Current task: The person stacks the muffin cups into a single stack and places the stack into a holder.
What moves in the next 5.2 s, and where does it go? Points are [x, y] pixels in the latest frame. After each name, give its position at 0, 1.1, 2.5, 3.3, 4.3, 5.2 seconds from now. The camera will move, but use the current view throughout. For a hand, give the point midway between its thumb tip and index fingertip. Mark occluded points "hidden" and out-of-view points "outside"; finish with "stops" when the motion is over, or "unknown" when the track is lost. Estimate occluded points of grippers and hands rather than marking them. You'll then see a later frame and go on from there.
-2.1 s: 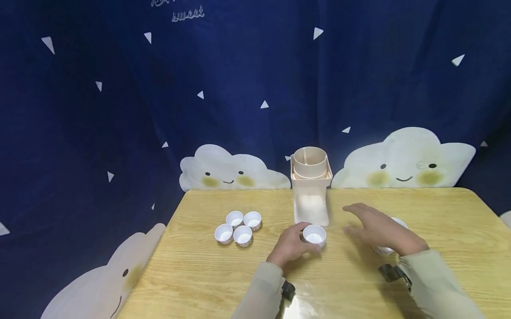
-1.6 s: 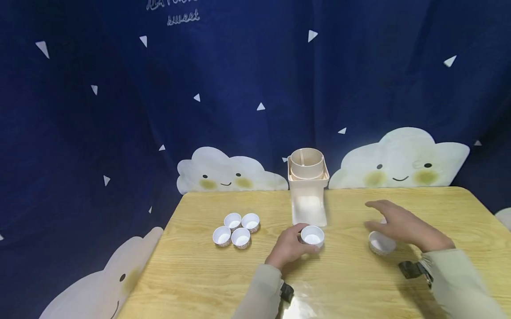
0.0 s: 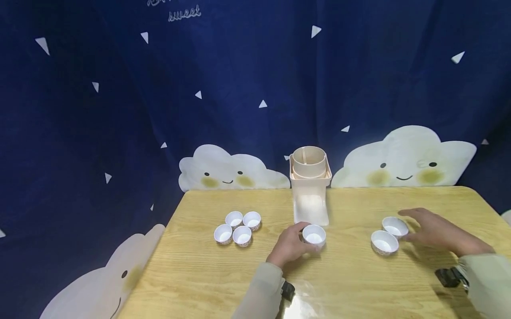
white paper muffin cup: [394, 228] [393, 227] [398, 223] [388, 220] [360, 221] [340, 222]
right hand: [402, 226] [396, 226] [400, 222] [389, 220] [361, 220] [342, 220]

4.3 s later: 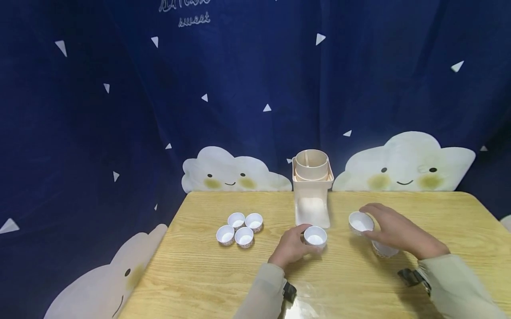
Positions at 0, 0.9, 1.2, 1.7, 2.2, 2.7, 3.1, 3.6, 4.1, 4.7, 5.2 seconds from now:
white paper muffin cup: [361, 223] [342, 224] [336, 223] [329, 224] [323, 227] [318, 228] [315, 230] [316, 233] [316, 234] stops
right hand: [362, 223] [343, 222] [337, 222] [329, 224] [324, 227] [321, 230] [318, 231] [318, 234] [318, 236] [321, 227] [331, 223]

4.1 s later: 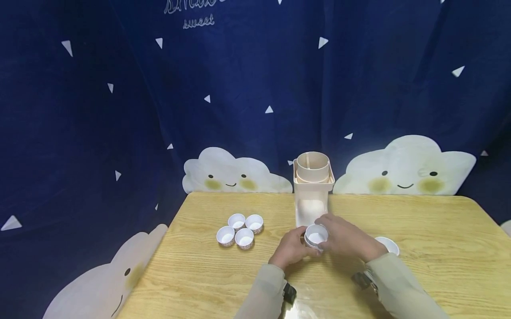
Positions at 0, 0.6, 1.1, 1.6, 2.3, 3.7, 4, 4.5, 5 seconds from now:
white paper muffin cup: [388, 246] [388, 246] [388, 246] [388, 246] [388, 246] [382, 246] [382, 245] [379, 243] [372, 239]
right hand: [319, 237] [321, 229] [332, 224] [356, 226] [386, 239] [385, 246] [385, 245] [382, 241] [375, 238]

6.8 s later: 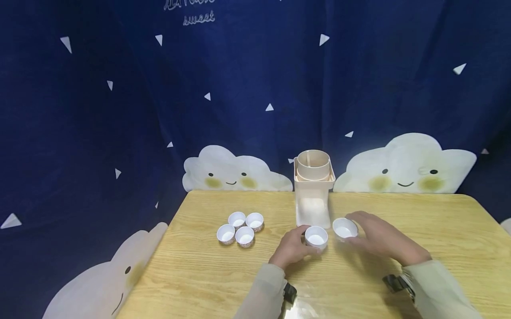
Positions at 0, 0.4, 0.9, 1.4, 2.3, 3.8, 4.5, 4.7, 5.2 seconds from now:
white paper muffin cup: [345, 229] [337, 226] [325, 225] [318, 231] [316, 235] stops
left hand: [320, 241] [321, 242] [321, 242] [320, 241] [320, 241] [310, 236] [285, 251] [283, 251] [274, 248]
right hand: [347, 228] [340, 225] [326, 225] [320, 234] [321, 231] [335, 235] [319, 233] [315, 234] [314, 237]

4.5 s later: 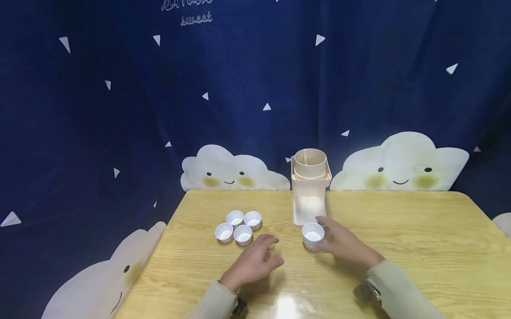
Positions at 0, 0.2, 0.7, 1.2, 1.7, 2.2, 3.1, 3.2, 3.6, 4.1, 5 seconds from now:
white paper muffin cup: [224, 233] [224, 233] [224, 233] [224, 233] [224, 233] [224, 233] [225, 232] [224, 233] [224, 232] [223, 233] [239, 220]
left hand: [282, 248] [281, 248] [271, 246] [258, 234] [238, 226] [225, 230] [225, 231] [226, 231] [228, 233] [227, 234] [243, 220]

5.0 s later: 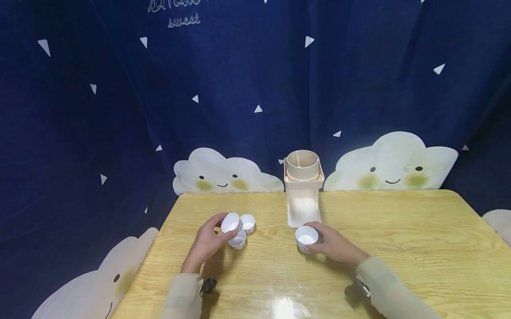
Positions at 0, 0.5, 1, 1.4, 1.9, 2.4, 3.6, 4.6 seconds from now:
white paper muffin cup: [232, 224] [249, 224] [264, 223] [283, 226] [296, 229] [302, 230] [305, 233] [307, 235]
left hand: [236, 223] [254, 223] [269, 222] [288, 225] [302, 229] [307, 231] [311, 234] [303, 232]

